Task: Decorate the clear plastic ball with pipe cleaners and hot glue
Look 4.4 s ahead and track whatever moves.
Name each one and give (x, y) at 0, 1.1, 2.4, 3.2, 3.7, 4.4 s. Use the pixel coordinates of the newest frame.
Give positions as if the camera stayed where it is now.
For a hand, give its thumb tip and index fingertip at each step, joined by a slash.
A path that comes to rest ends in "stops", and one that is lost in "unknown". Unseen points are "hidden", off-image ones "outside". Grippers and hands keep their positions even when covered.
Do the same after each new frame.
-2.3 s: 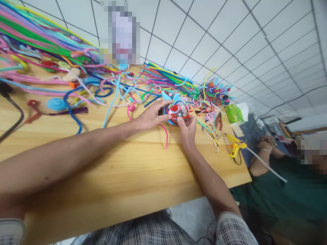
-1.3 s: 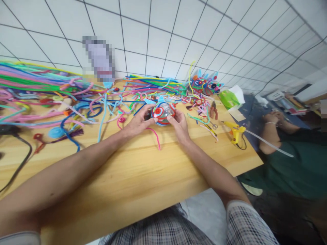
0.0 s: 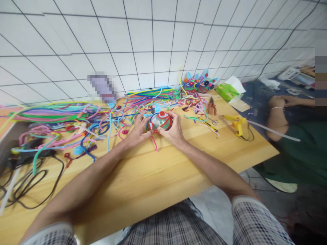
left hand: (154, 130)/(154, 118) (163, 126)/(156, 111) (163, 127)/(156, 113) (164, 132)/(156, 114) stops
right hand: (158, 128)/(167, 113) (156, 132)/(161, 115) (166, 124)/(164, 125) (170, 128)/(169, 131) (169, 125)/(168, 127) (168, 125)/(166, 128)

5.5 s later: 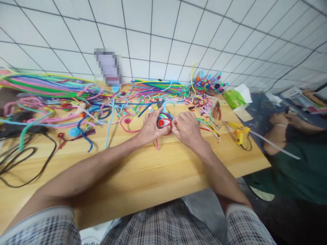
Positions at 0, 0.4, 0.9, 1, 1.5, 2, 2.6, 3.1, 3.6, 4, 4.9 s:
clear plastic ball decorated with pipe cleaners: (164, 123) (162, 116) (162, 112) (162, 112) (162, 112) (162, 112) (162, 112) (174, 104) (184, 98) stops
red pipe cleaner: (171, 122) (170, 129) (185, 134) (188, 136) (185, 142) (184, 141) (192, 155) (206, 59) (167, 75) (156, 79) (166, 80)
pliers with yellow and green handles: hidden hidden (160, 116) (160, 116) (160, 116) (160, 116) (160, 116) (160, 116) (160, 116) (158, 110) (194, 132)
left hand: (168, 127)/(163, 108) (167, 116)/(160, 102) (185, 138)/(181, 141) (185, 140)/(180, 145) (179, 146)/(172, 150) (177, 143)/(172, 147) (172, 150)/(171, 154) (153, 98)/(152, 103) unknown
right hand: (174, 122)/(172, 124) (181, 118)/(179, 121) (186, 131)/(184, 134) (187, 135)/(184, 138) (181, 141)/(180, 143) (181, 139)/(180, 142) (188, 133)/(189, 126) unknown

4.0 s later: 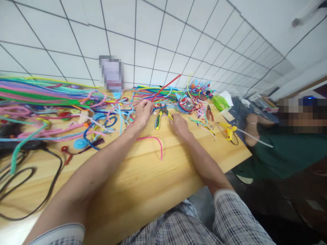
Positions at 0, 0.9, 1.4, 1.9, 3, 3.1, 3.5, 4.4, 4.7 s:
red pipe cleaner: (165, 87) (183, 90) (201, 121) (212, 132) (193, 113) (192, 113) (191, 113) stops
pliers with yellow and green handles: (163, 114) (208, 133) (203, 135) (199, 136) (180, 122) stops
left hand: (154, 103)/(151, 107) (174, 108)/(170, 109) (203, 135)/(198, 133) (197, 134)/(194, 137) (171, 115)/(172, 119) (171, 115)/(173, 120) (173, 115)/(173, 121) (174, 116)/(174, 121) unknown
right hand: (171, 119)/(171, 116) (200, 139)/(195, 133) (196, 139)/(191, 137) (192, 146)/(189, 147) (178, 134)/(174, 125) (178, 134)/(174, 127) (180, 134)/(177, 131) stops

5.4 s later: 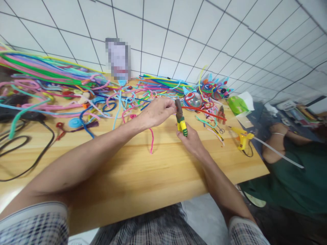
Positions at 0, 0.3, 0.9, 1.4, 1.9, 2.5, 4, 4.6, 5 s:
red pipe cleaner: (190, 109) (191, 109) (188, 108) (187, 108) (188, 109) (188, 108) hidden (160, 111) (172, 110)
pliers with yellow and green handles: (181, 120) (181, 120) (181, 121) (181, 121) (181, 121) (180, 122) hidden (179, 109) (179, 109)
left hand: (173, 110)/(173, 115) (172, 110)/(173, 115) (173, 110)/(176, 117) (173, 110)/(175, 116) (173, 110)/(174, 117) (173, 110)/(174, 116) (163, 93)/(160, 99) (165, 95)/(166, 99) (171, 100)/(167, 104)

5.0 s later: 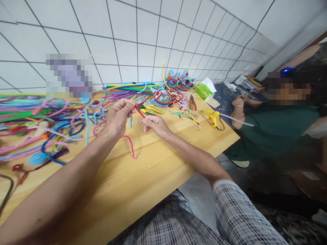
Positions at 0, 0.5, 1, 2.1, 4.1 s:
red pipe cleaner: (140, 112) (139, 109) (154, 113) (159, 121) (167, 119)
left hand: (135, 104)/(134, 109) (127, 95)/(123, 105) (144, 107)/(142, 113) (157, 129)/(152, 135) (149, 127)/(142, 133)
right hand: (140, 118)/(142, 125) (150, 119)/(148, 122) (155, 113)/(155, 115) (160, 105)/(160, 112) (164, 98)/(169, 97)

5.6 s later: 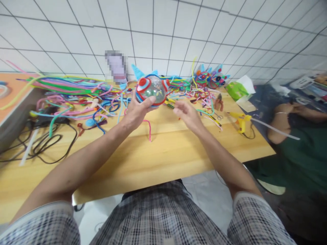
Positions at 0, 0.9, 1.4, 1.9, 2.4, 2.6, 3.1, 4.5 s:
clear plastic ball decorated with pipe cleaners: (152, 91) (160, 111) stops
yellow hot glue gun: (242, 120) (239, 119) (226, 97) (181, 113) (174, 123) stops
left hand: (154, 98)/(147, 83) (166, 121)/(154, 104) (164, 118)/(151, 103) (166, 122)/(155, 103) (164, 119)/(152, 103) stops
right hand: (168, 109)/(170, 105) (233, 120)/(237, 120) (213, 103)/(216, 102) (176, 120)/(176, 118) (173, 127)/(171, 123) (174, 127)/(172, 124) stops

